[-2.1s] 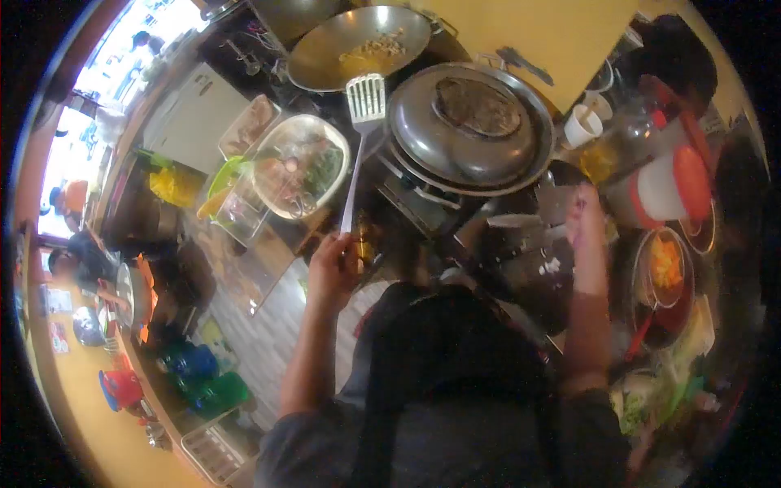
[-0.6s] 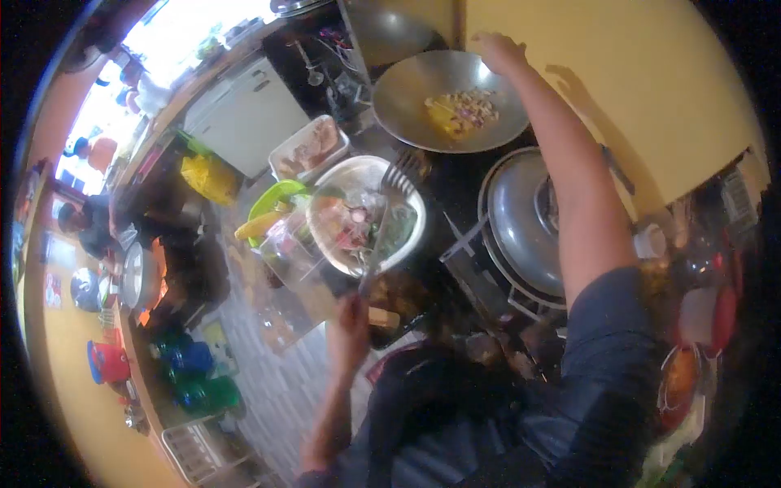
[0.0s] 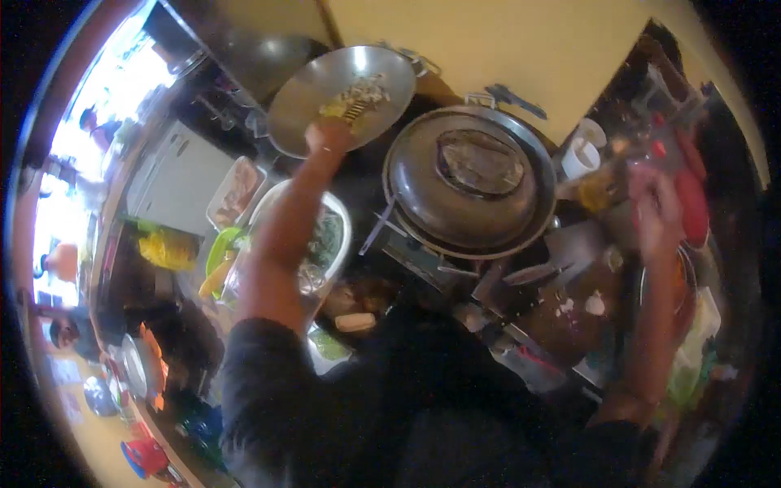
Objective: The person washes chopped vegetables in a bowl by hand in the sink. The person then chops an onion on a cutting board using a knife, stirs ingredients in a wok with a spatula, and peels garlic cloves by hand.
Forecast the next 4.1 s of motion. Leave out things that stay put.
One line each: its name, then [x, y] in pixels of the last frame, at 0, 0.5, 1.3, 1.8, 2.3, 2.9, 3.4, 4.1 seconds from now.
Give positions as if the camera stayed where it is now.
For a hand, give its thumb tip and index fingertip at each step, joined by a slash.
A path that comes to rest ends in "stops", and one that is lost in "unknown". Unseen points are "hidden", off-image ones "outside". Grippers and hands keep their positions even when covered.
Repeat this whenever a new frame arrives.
slotted metal spatula: [349, 117] [353, 104] [356, 114] [341, 112] [347, 106] [336, 113] [320, 117] [333, 108]
left hand: [341, 129]/[340, 131] [343, 109]/[341, 105] [337, 134]/[332, 138] [322, 129]/[316, 129] [328, 136]/[326, 131] [324, 127]/[314, 125] [305, 137]/[299, 134] [324, 124]/[319, 119]
right hand: [640, 187]/[635, 169] [616, 323]/[618, 313] [597, 323]/[597, 316] [598, 317]/[597, 308] [588, 315]/[587, 306] [587, 302]/[585, 296] [583, 300]/[583, 294] [589, 296]/[588, 290]

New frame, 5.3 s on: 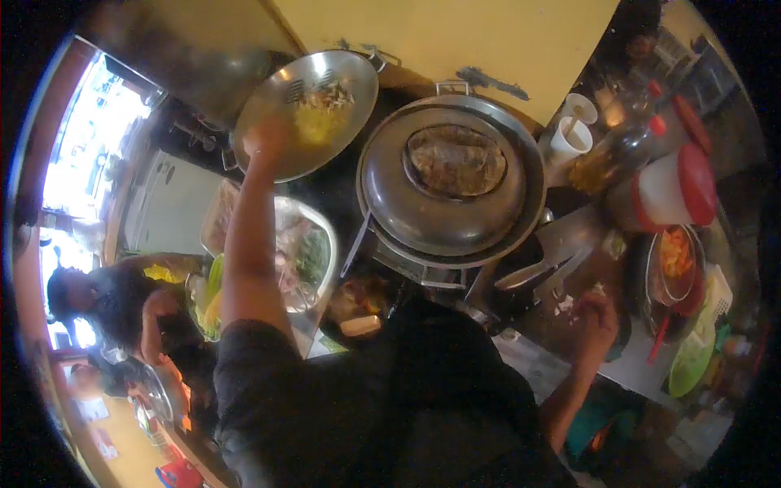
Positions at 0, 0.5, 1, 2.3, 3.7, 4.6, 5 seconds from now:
slotted metal spatula: [288, 101] [286, 100] [312, 98] [321, 111] [327, 99] [278, 141] [285, 130]
handful of chopped onion: [330, 98] [335, 101] [340, 108] [330, 102] [328, 108] [323, 117] [323, 108]
left hand: [287, 121]/[279, 120] [275, 125]/[270, 124] [296, 115]/[293, 117] [325, 139]/[322, 141] [328, 126]/[326, 125] [243, 169]/[244, 161] [270, 155]/[265, 156]
right hand: [588, 306]/[587, 298] [582, 303]/[581, 291] [575, 295]/[573, 287] [583, 299]/[582, 290] [579, 300]/[575, 292] [580, 291]/[577, 282] [573, 283]/[570, 271]

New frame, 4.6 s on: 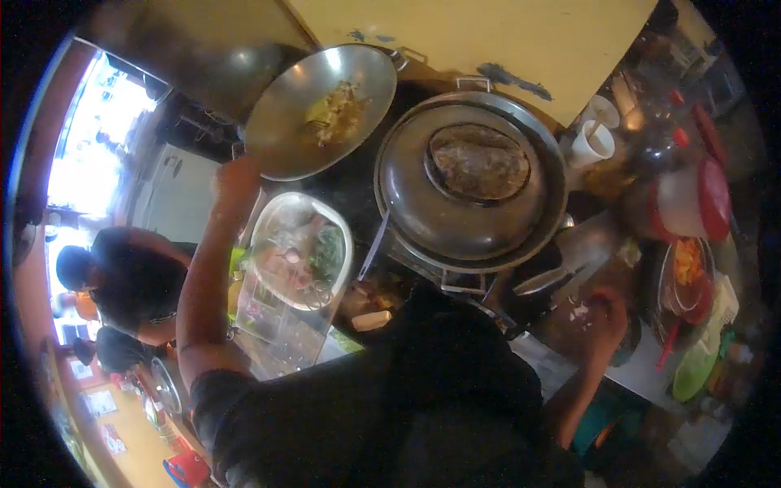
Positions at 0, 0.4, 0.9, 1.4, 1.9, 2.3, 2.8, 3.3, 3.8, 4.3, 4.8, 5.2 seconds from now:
slotted metal spatula: [293, 139] [302, 125] [308, 125] [300, 139] [318, 131] [307, 137] [310, 135] [313, 134] stops
few small onion pieces: [578, 311] [578, 311] [578, 311] [578, 311] [578, 311] [578, 311] [583, 311] [568, 325] hidden hidden hidden hidden
left hand: [255, 168]/[256, 160] [283, 151]/[277, 152] [278, 144]/[271, 145] [279, 158]/[279, 150] [297, 168]/[297, 165] [307, 188]/[309, 176] [561, 335]/[569, 316] [573, 345]/[579, 340] [563, 350]/[555, 349] [395, 121]/[388, 114] [283, 74]/[275, 69] [600, 343]/[597, 301]
right hand: [598, 303]/[596, 293] [593, 295]/[590, 283] [590, 308]/[591, 293] [592, 301]/[590, 288] [600, 306]/[603, 291] [621, 335]/[631, 328] [596, 322]/[601, 307] [614, 346]/[617, 336] [603, 312]/[612, 298] [616, 318]/[622, 312] [618, 317]/[623, 314] [614, 313]/[613, 309]

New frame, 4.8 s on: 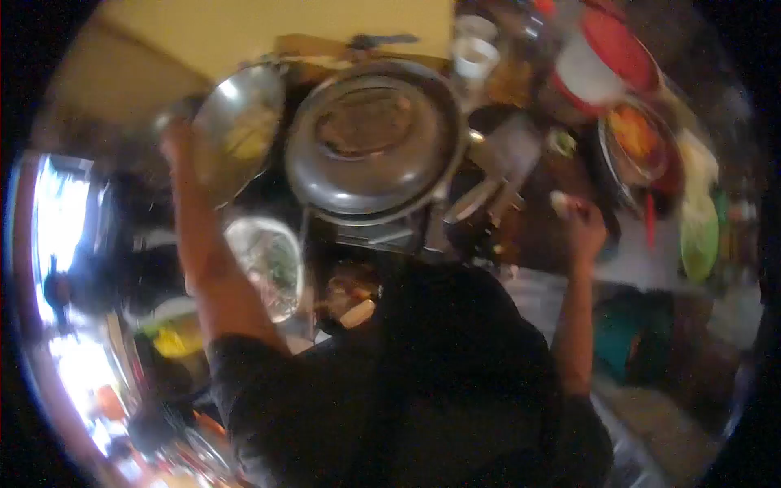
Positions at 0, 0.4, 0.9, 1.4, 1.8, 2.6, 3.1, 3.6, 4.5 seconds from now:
garlic bulb: [560, 203] [544, 207] [507, 254] [402, 348] [318, 394] [309, 369] [305, 355] [354, 340] [590, 180]
small cluster of garlic cloves: hidden hidden hidden hidden hidden hidden hidden [402, 329] [570, 245]
left hand: [189, 122]/[182, 121] [544, 229]/[521, 189] [521, 262]/[502, 241] [412, 339]/[397, 338] [307, 384]/[317, 376] [309, 350]/[307, 349] [309, 344]/[314, 340] [373, 328]/[373, 321] [490, 200]/[485, 185]
right hand: [570, 205]/[576, 202] [555, 199]/[553, 196] [519, 244]/[515, 242] [413, 316]/[409, 317] [334, 309]/[333, 305] [321, 341]/[319, 342] [325, 341]/[320, 333] [399, 329]/[396, 319] [563, 253]/[569, 235]

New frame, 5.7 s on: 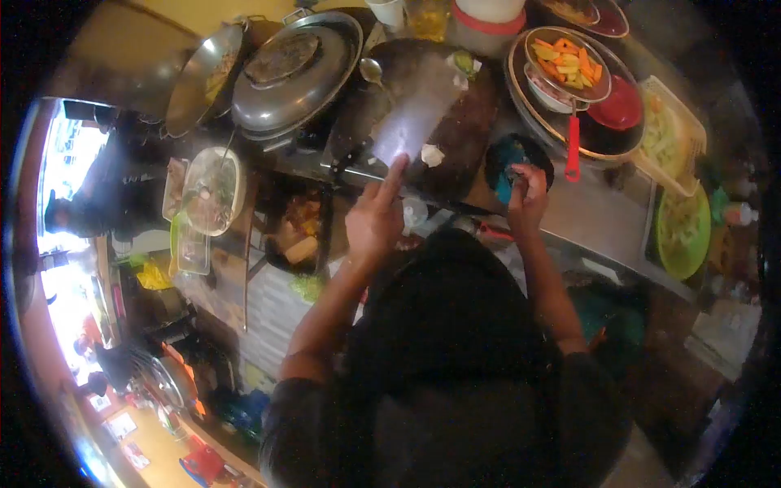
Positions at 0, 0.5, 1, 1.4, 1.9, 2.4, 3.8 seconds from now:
steel cleaver: [410, 126] [423, 133] [423, 139] [422, 154] [347, 182] [339, 170] [372, 122]
small cluster of garlic cloves: [432, 155] [432, 155] [432, 155] [429, 153] [425, 150] [398, 153] [397, 160]
left hand: [402, 208]/[398, 157] [407, 223]/[409, 166] [404, 226]/[414, 172] [405, 240]/[414, 182] [343, 248]/[343, 208] [348, 230]/[343, 189] [386, 214]/[381, 164]
right hand: [522, 178]/[518, 167] [526, 175]/[521, 164] [518, 173]/[514, 163] [497, 136]/[494, 119] [419, 126]/[425, 112] [404, 162]/[405, 146] [460, 125]/[460, 119]

